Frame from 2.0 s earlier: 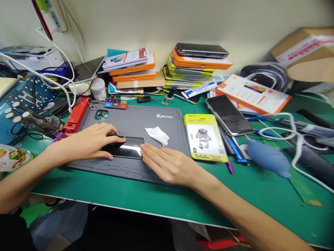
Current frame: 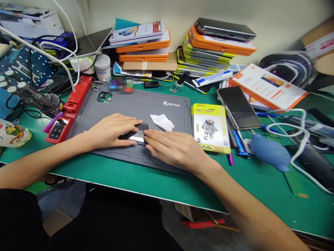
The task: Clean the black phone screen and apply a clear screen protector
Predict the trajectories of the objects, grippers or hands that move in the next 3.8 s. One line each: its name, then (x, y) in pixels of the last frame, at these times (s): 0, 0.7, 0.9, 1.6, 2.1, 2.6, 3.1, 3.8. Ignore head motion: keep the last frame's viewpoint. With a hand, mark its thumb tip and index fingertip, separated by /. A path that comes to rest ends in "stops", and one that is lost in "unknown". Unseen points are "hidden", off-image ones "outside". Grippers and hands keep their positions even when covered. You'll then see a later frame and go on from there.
white cleaning wipe: (163, 122) (163, 122) (159, 121) (138, 133) (145, 130) (140, 132) (149, 138) (143, 139)
left hand: (135, 145)/(139, 133) (124, 108)/(130, 111) (114, 97)/(123, 110) (118, 102)/(126, 116) (119, 101)/(126, 116) (119, 102)/(126, 116) (119, 104)/(127, 118) (120, 106)/(127, 119)
right hand: (150, 144)/(142, 141) (164, 123)/(157, 115) (160, 124)/(157, 124) (144, 146)/(137, 136) (146, 141)/(138, 136) (146, 141)/(138, 133) (153, 139)/(145, 139) (148, 144)/(140, 143)

